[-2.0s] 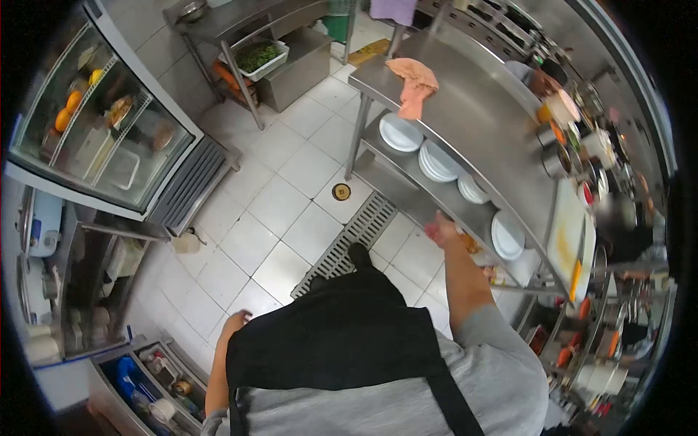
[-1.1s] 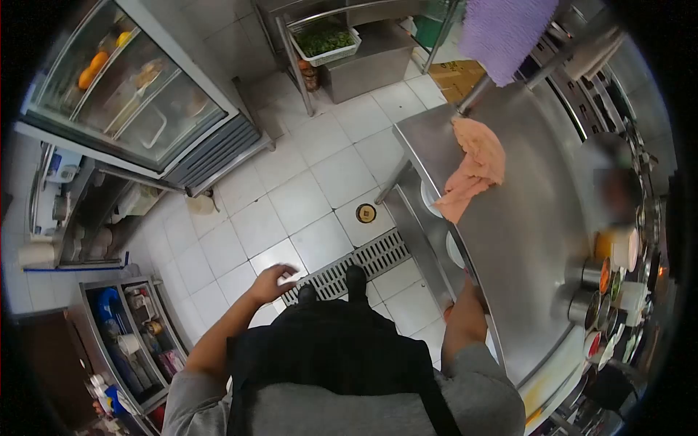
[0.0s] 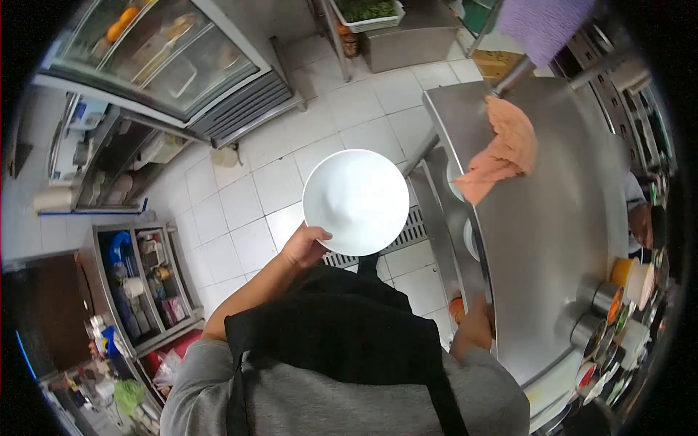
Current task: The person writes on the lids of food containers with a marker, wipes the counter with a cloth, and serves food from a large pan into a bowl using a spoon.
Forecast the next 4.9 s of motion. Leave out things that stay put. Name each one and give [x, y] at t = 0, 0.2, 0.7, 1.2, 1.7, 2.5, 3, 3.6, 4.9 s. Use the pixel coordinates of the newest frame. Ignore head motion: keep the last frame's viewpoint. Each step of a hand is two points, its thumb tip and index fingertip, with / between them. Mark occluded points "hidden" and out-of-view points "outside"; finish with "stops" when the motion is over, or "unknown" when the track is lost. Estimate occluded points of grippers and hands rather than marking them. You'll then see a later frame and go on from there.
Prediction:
white bowl: [356, 202] [337, 200] [255, 293] [225, 398] [286, 433] outside outside outside outside
white bowl: hidden hidden [470, 287] [243, 287] [189, 374] outside outside outside outside
left hand: [327, 236]/[336, 209] [308, 239]/[318, 213] [238, 335]/[231, 315] [222, 421]/[225, 417] outside outside outside outside outside
right hand: [497, 268]/[502, 274] [499, 271]/[503, 277] [451, 291]/[465, 290] [239, 287]/[247, 278] [181, 376]/[184, 371] outside outside outside outside

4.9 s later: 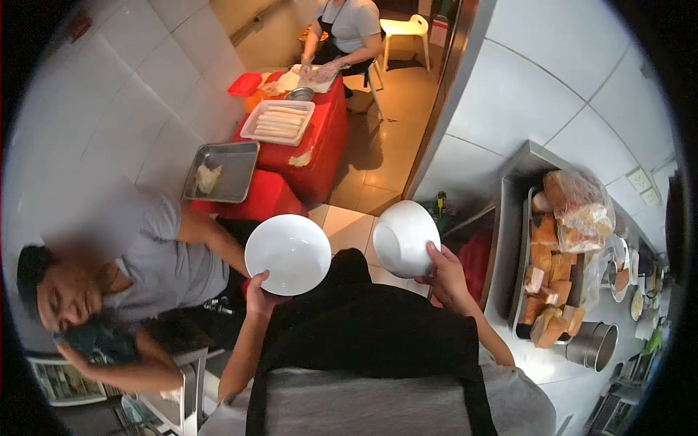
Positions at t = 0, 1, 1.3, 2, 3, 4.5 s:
white bowl: [288, 254] [364, 31] [396, 19] [423, 5] outside [333, 17]
white bowl: [407, 239] [408, 92] [426, 79] hidden outside outside
left hand: [267, 274]/[273, 264] [341, 22]/[356, 31] [380, 10]/[390, 20] [412, 0]/[416, 7] outside [335, 12]/[335, 19]
right hand: [431, 242]/[422, 245] [408, 91]/[412, 100] [423, 78]/[429, 87] [477, 86]/[483, 94] outside [336, 23]/[336, 24]

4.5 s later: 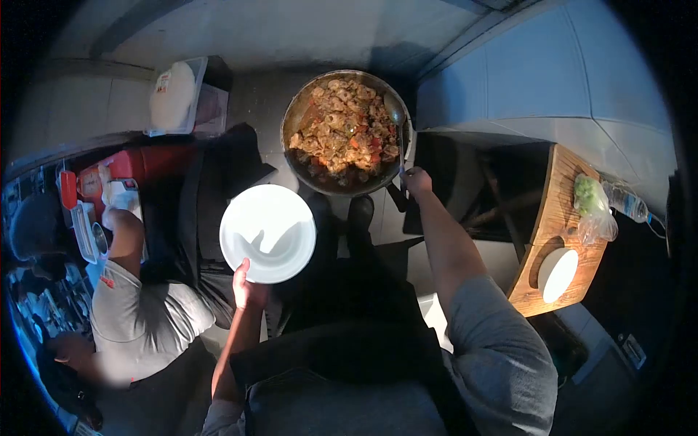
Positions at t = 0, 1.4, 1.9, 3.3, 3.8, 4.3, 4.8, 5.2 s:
white bowl: [267, 233] [260, 241] [262, 232] [294, 165] [300, 148] [293, 148] [326, 128] [319, 123]
long metal serving spoon: [400, 142] [400, 142] [397, 129] [395, 137] [401, 140] [400, 149] [387, 135] [366, 125]
left hand: [244, 260]/[251, 243] [239, 266]/[245, 250] [239, 257]/[246, 241] [265, 181]/[266, 172] [274, 161]/[267, 154] [268, 162]/[258, 156] [300, 137]/[294, 132] [277, 139]/[297, 133]
right hand: [401, 175]/[408, 172] [413, 158]/[421, 162] [406, 170]/[417, 171] [415, 146]/[415, 141] [423, 153]/[427, 149] [427, 166]/[429, 162] [431, 160]/[433, 150] [418, 153]/[407, 141]

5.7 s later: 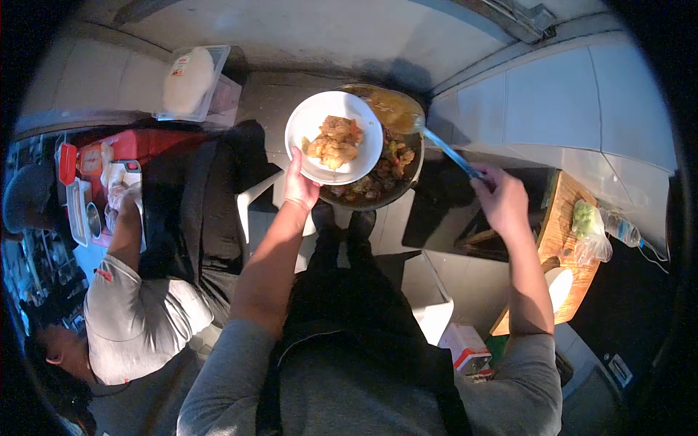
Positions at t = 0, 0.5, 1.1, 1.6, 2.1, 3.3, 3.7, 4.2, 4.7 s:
white bowl: [334, 137] [309, 146] [312, 148] [315, 146] [335, 144] [312, 146] [297, 151] stops
long metal serving spoon: [428, 133] [419, 149] [406, 156] [411, 157] [426, 152] [440, 150] [413, 151] [414, 158] [391, 158]
left hand: [293, 147]/[312, 142] [268, 159]/[285, 149] [273, 160]/[286, 149] [279, 157]/[285, 147] [302, 152]/[302, 144] [270, 158]/[292, 148] [258, 164]/[275, 152] stops
right hand: [477, 183]/[476, 167] [437, 160]/[439, 162] [424, 169]/[425, 161] [434, 176]/[435, 167] [457, 181]/[458, 168] [467, 168]/[464, 164] [437, 161]/[436, 159] [431, 164]/[429, 159] [413, 171]/[414, 163]

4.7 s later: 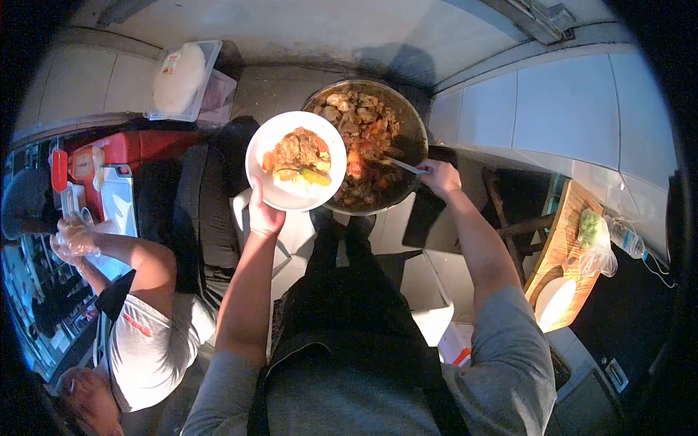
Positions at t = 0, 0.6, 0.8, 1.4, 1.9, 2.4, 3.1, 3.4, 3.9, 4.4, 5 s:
white bowl: [296, 160] [300, 162] [309, 160] [344, 146] [317, 152] [311, 169] [312, 157] [313, 157] [324, 158] [337, 164] [317, 165]
long metal serving spoon: [397, 162] [409, 167] [419, 168] [381, 161] [419, 145] [426, 155] [405, 156] [410, 162] [420, 174] [385, 153] [430, 147]
left hand: [253, 177]/[269, 161] [261, 176]/[273, 161] [270, 173]/[280, 159] [302, 156]/[320, 145] [275, 165]/[297, 153] [269, 179]/[286, 167] [272, 168]/[287, 157] [275, 166]/[286, 156] [286, 163]/[300, 148] [292, 166]/[312, 153] [274, 171]/[294, 159]
right hand: [420, 178]/[421, 168] [437, 187]/[438, 177] [452, 195]/[454, 185] [430, 190]/[418, 177] [458, 197]/[459, 178] [444, 162]/[435, 150] [428, 174]/[427, 164] [438, 185]/[436, 173] [462, 208]/[459, 192] [435, 179]/[419, 162] [472, 188]/[466, 172]

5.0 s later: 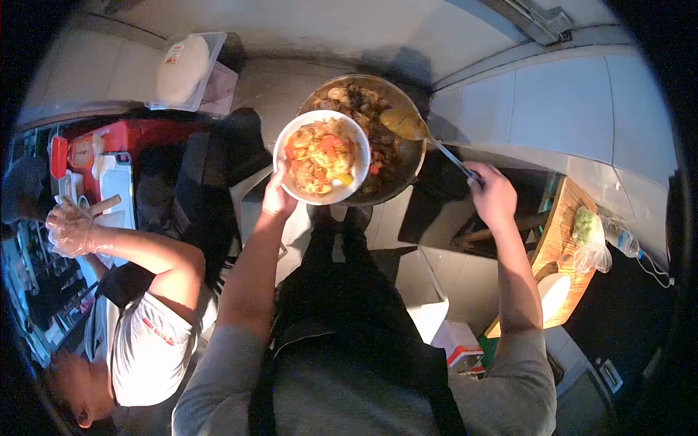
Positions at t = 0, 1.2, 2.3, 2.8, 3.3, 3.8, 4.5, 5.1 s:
white bowl: [322, 157] [310, 152] hidden [318, 154] [315, 151] [318, 152] [322, 153] [339, 151]
long metal serving spoon: [434, 142] [416, 159] [408, 145] [435, 153] [430, 151] [397, 156] [417, 162] [402, 141]
left hand: [279, 161]/[299, 151] [271, 161]/[284, 147] unknown
right hand: [474, 182]/[469, 167] [442, 180]/[441, 170] [451, 194]/[449, 176] [459, 170]/[451, 158] [455, 169]/[446, 161] [418, 169]/[415, 160] [461, 198]/[459, 181] [451, 185]/[447, 166]

